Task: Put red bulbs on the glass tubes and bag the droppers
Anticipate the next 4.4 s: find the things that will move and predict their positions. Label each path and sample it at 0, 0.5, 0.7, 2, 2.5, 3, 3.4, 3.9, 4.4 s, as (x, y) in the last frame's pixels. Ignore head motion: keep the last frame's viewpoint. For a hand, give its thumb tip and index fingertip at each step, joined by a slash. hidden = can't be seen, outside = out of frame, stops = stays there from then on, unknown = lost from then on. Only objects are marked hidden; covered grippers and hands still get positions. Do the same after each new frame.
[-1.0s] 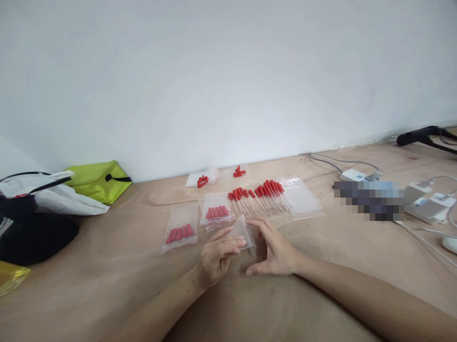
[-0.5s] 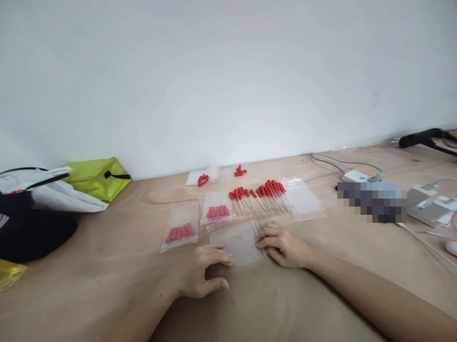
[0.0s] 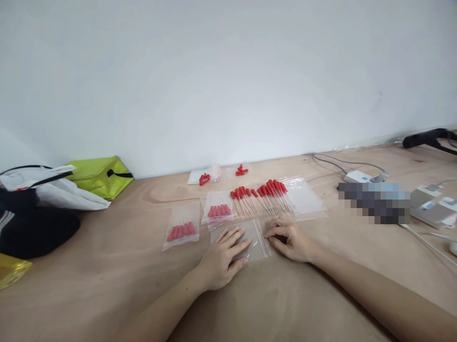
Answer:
glass dropper with red bulb: hidden hidden hidden hidden hidden (263, 194) (276, 213) (261, 232) (246, 242)
right hand: (272, 240)/(265, 241) (275, 242)/(265, 244) (276, 242)/(266, 244) (275, 275)/(256, 255) (256, 201)/(255, 194) (259, 200)/(262, 183) (273, 210)/(281, 198) (270, 228)/(272, 224) (257, 239)/(256, 238)

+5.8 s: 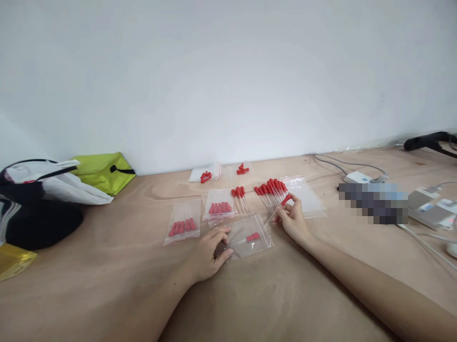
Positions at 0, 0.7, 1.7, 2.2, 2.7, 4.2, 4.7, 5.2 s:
glass dropper with red bulb: (278, 210) (248, 236) (244, 236) stops
glass dropper with red bulb: hidden hidden (256, 194) (271, 209) (246, 229) (243, 232) stops
left hand: (229, 250)/(228, 248) (230, 251)/(234, 231) (231, 252)/(234, 239) (230, 251)/(234, 234) (230, 252)/(233, 232) (232, 252)/(240, 234) stops
right hand: (277, 208)/(287, 196) (259, 231)/(258, 230) (254, 199)/(255, 190) (274, 205)/(279, 200) (258, 223)/(260, 222) (278, 203)/(287, 196) (279, 205)/(287, 199) (274, 210)/(279, 207)

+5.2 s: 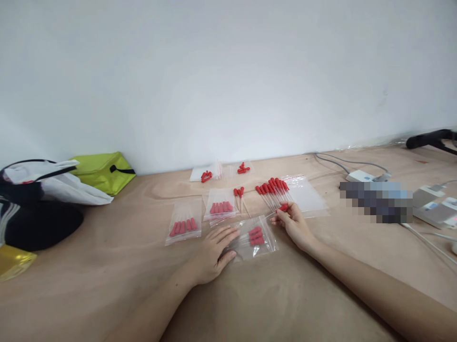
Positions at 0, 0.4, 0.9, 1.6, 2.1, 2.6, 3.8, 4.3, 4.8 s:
clear zip bag: (247, 238) (247, 238) (246, 237) (247, 238) (247, 236) (247, 235) (244, 235) (247, 238) (245, 254)
glass dropper with red bulb: (276, 214) (258, 226) (244, 228) (244, 228) (244, 228) (244, 228) hidden hidden hidden
glass dropper with red bulb: (241, 199) (241, 199) (241, 199) (259, 195) (283, 216) (282, 223) (251, 243) (248, 247) hidden
left hand: (234, 253)/(241, 234) (234, 253)/(241, 231) (233, 252)/(243, 237) (233, 253)/(240, 232) (234, 251)/(240, 233) (234, 251)/(239, 232) (234, 251)/(239, 233) (233, 254)/(241, 236) (238, 247)/(240, 224)
right hand: (276, 210)/(281, 206) (262, 224)/(268, 222) (264, 211)/(261, 213) (263, 187)/(265, 182) (286, 207)/(292, 203) (284, 217)/(291, 215) (263, 234)/(273, 236) (259, 225)/(266, 224) (258, 238)/(258, 239)

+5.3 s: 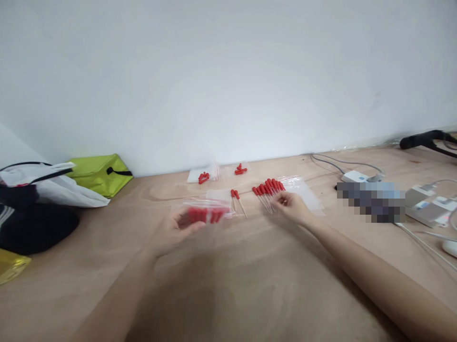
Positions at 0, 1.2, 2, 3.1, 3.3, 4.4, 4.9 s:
clear zip bag: (204, 217) (178, 225) stops
clear zip bag: (301, 195) (296, 180) (240, 250) (241, 247) (241, 246) (241, 239) (245, 237)
glass dropper with red bulb: (241, 203) (241, 203) (241, 203) (278, 223) (271, 225) (247, 245) (248, 238)
left hand: (206, 227)/(207, 220) (227, 243)/(237, 233) (237, 255)/(241, 237) (251, 263)/(254, 242) (251, 263)/(254, 238) (232, 259)/(238, 241) (234, 253)/(238, 238)
right hand: (271, 203)/(275, 207) (306, 178)/(307, 179) (249, 205)/(249, 201) (276, 214)/(283, 200) (274, 217)/(273, 208) (262, 237)/(258, 245) (235, 197)/(235, 194)

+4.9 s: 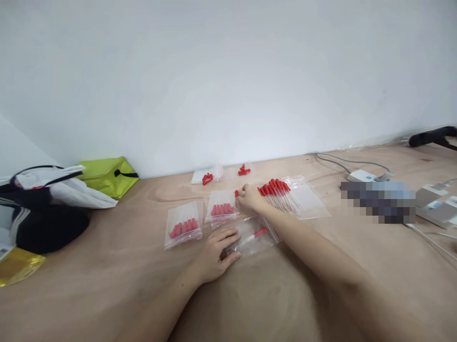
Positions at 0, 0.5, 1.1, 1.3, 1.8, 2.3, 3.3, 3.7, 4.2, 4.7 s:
glass dropper with red bulb: (238, 201) (274, 202) (273, 215) (263, 224) (254, 234) stops
glass dropper with red bulb: hidden hidden hidden hidden hidden hidden (281, 211) (263, 221) (250, 230) (249, 230)
left hand: (238, 253)/(242, 238) (238, 254)/(243, 238) (238, 253)/(242, 231) (237, 253)/(241, 230) (238, 253)/(242, 231) (238, 251)/(244, 236) (239, 251)/(243, 234) (238, 251)/(242, 227) (238, 251)/(242, 232) (238, 252)/(243, 234)
right hand: (239, 197)/(238, 194) (273, 193)/(274, 182) (280, 208)/(282, 205) (272, 221)/(273, 218) (264, 226)/(265, 229) (276, 191)/(279, 193) (281, 208)/(290, 199) (270, 220)/(271, 218) (269, 224)/(265, 230) (276, 190)/(277, 191)

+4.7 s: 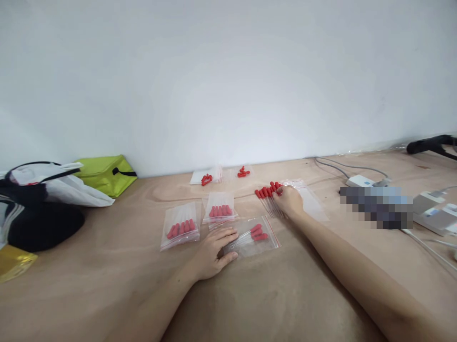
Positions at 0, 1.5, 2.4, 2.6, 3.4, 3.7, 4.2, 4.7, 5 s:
glass dropper with red bulb: hidden (279, 213) (250, 232) (246, 228) stops
glass dropper with red bulb: hidden hidden hidden hidden (270, 193) (280, 211) (280, 213) (258, 229) (252, 234)
right hand: (275, 193)/(276, 194) (281, 208)/(292, 204) (266, 224)/(262, 221) (269, 213)/(268, 211) (264, 194)/(267, 180) (279, 204)/(286, 192) (282, 206)/(284, 202) (263, 227)/(268, 226) (263, 225)/(264, 226)

